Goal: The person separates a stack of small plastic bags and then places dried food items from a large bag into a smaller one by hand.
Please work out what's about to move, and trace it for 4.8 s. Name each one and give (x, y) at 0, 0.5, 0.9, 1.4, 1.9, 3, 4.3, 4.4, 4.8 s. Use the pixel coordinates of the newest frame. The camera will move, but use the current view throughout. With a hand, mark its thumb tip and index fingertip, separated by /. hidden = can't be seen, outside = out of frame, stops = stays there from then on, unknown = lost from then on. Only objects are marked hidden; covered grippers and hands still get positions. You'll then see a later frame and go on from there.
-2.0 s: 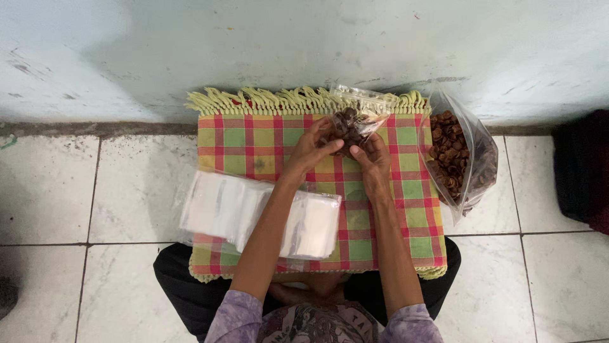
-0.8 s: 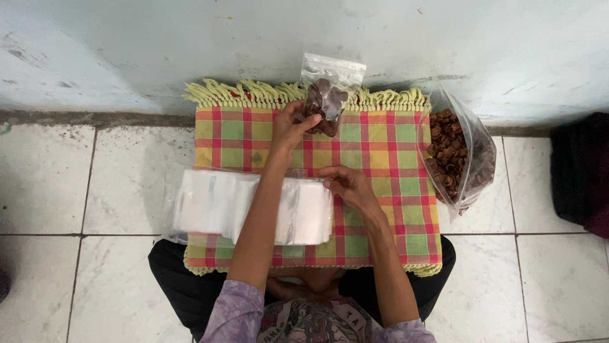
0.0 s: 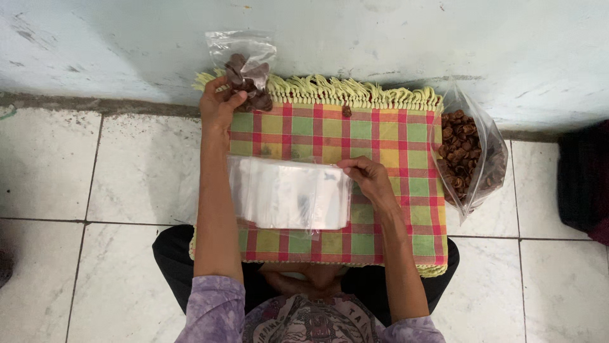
large pack of empty plastic bags: (272, 193) (273, 194) (273, 193) (274, 192) (270, 191) (264, 192) (262, 206) stops
left hand: (246, 91)/(228, 77) (234, 92)/(216, 80) (237, 93)/(221, 75) (243, 99)/(210, 63) (237, 92)/(192, 61) (338, 224)/(336, 168) (299, 187)/(288, 173) stops
right hand: (344, 168)/(341, 161) (344, 169)/(341, 161) (344, 168)/(342, 160) (344, 165)/(341, 160) (358, 153)/(357, 143) (339, 192)/(348, 168) (327, 244)/(319, 206) (331, 242)/(324, 216) (332, 239)/(327, 221)

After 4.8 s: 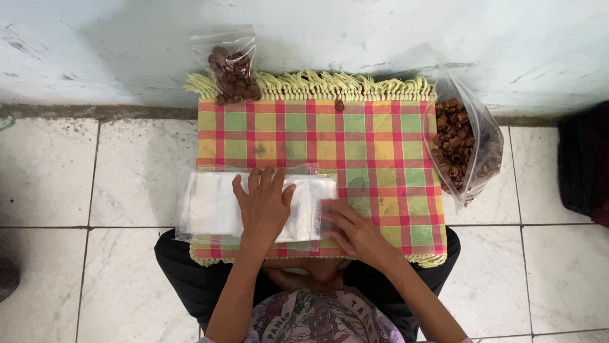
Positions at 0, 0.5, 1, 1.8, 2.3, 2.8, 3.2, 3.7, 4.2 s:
left hand: (292, 184)/(282, 171) (293, 184)/(282, 170) (324, 231)/(322, 220) (324, 230)/(319, 228) (321, 218)/(319, 220) (336, 206)/(322, 181) (331, 206)/(325, 180) (326, 208)/(327, 184) (315, 198)/(321, 178)
right hand: (327, 233)/(321, 216) (332, 236)/(321, 224) (335, 226)/(332, 224) (336, 200)/(331, 191) (335, 203)/(331, 192) (336, 209)/(335, 203) (335, 206)/(331, 201) (335, 209)/(335, 197) (332, 209)/(333, 205)

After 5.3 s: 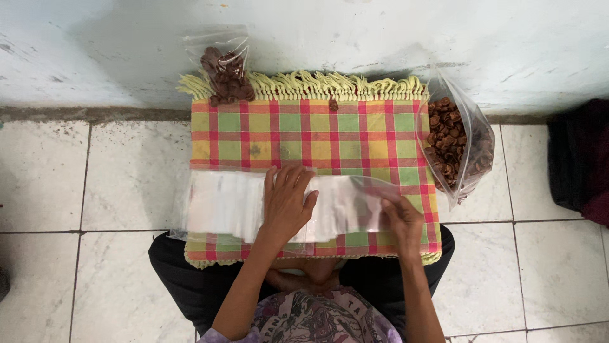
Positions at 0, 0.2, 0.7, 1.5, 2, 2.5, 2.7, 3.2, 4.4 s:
thin bunch of clear zip bags: (360, 204) (378, 200) (376, 192) (376, 198) (377, 197) (377, 197) (378, 199) (374, 196) (367, 195)
left hand: (315, 191)/(313, 175) (316, 190)/(314, 175) (328, 196)/(334, 194) (343, 202)/(347, 188) (355, 209)/(351, 189) (355, 208)/(351, 194) (352, 209)/(352, 196) (342, 204)/(344, 184) (368, 208)/(369, 197)
right hand: (383, 202)/(382, 194) (403, 204)/(403, 198) (388, 191)/(405, 174) (361, 199)/(359, 191) (355, 197)/(356, 194) (358, 195)/(356, 193) (362, 195)/(358, 194) (353, 201)/(352, 194) (391, 203)/(390, 198)

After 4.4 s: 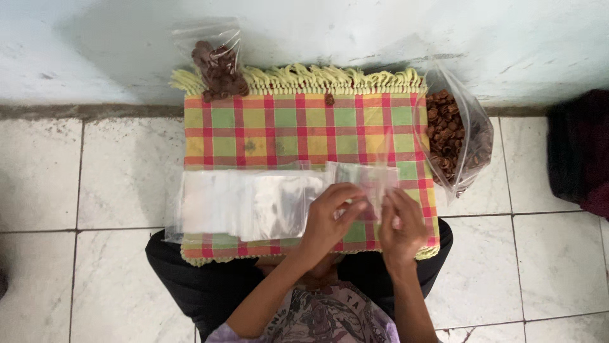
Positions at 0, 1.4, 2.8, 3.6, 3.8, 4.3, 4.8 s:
single clear zip bag: (383, 176) (357, 188) (364, 183) (363, 182) (363, 181) (358, 181) (341, 178)
left hand: (364, 203)/(366, 192) (349, 195)/(348, 195) (351, 186)/(363, 173) (351, 187)/(363, 175) (350, 190)/(363, 176) (350, 185)/(355, 176) (344, 176)/(341, 175)
right hand: (388, 198)/(387, 193) (355, 198)/(348, 199) (365, 185)/(359, 188) (364, 187)/(354, 193) (363, 188)/(353, 193) (364, 189)/(360, 176) (344, 203)/(350, 170)

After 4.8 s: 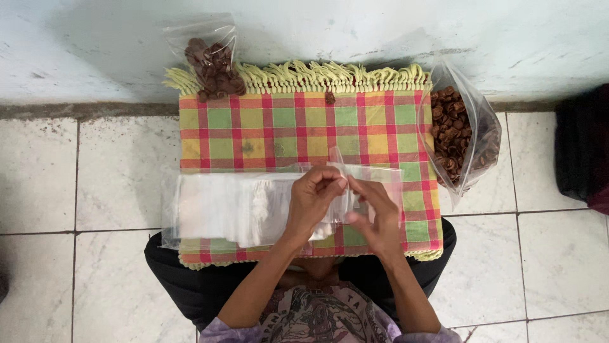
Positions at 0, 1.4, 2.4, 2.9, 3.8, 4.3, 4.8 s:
single clear zip bag: (342, 184) (339, 192) (342, 191) (343, 190) (351, 196) (347, 197) (348, 192)
left hand: (345, 181)/(341, 180) (337, 185)/(339, 187) (340, 186)/(339, 191) (340, 188)/(338, 191) (336, 168)/(343, 162) (338, 178)/(336, 168) (338, 177)/(336, 175)
right hand: (345, 212)/(350, 176) (345, 191)/(343, 192) (347, 190)/(339, 194) (346, 192)/(344, 191) (352, 173)/(358, 170) (351, 179)/(356, 175) (340, 187)/(341, 188)

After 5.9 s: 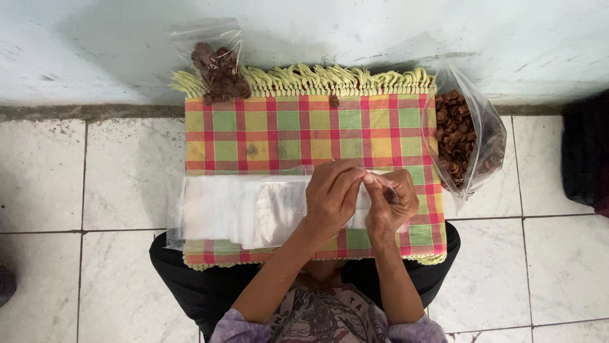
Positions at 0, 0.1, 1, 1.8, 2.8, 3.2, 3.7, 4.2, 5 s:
single clear zip bag: (366, 184) (365, 183) (364, 180) (362, 195) (373, 190) (388, 169) (386, 146) (381, 137) (372, 140)
left hand: (362, 173)/(365, 171) (358, 174)/(362, 173) (353, 174)/(355, 171) (358, 187)/(362, 186) (378, 201)/(378, 195) (395, 171)/(383, 167) (380, 148)/(377, 147) (384, 143)/(375, 130) (358, 138)/(358, 140)
right hand: (365, 174)/(372, 178) (362, 175)/(369, 179) (370, 181)/(367, 175) (378, 191)/(366, 181) (381, 175)/(370, 192) (394, 150)/(384, 149) (391, 133)/(384, 133) (382, 147)/(373, 152) (361, 141)/(363, 138)

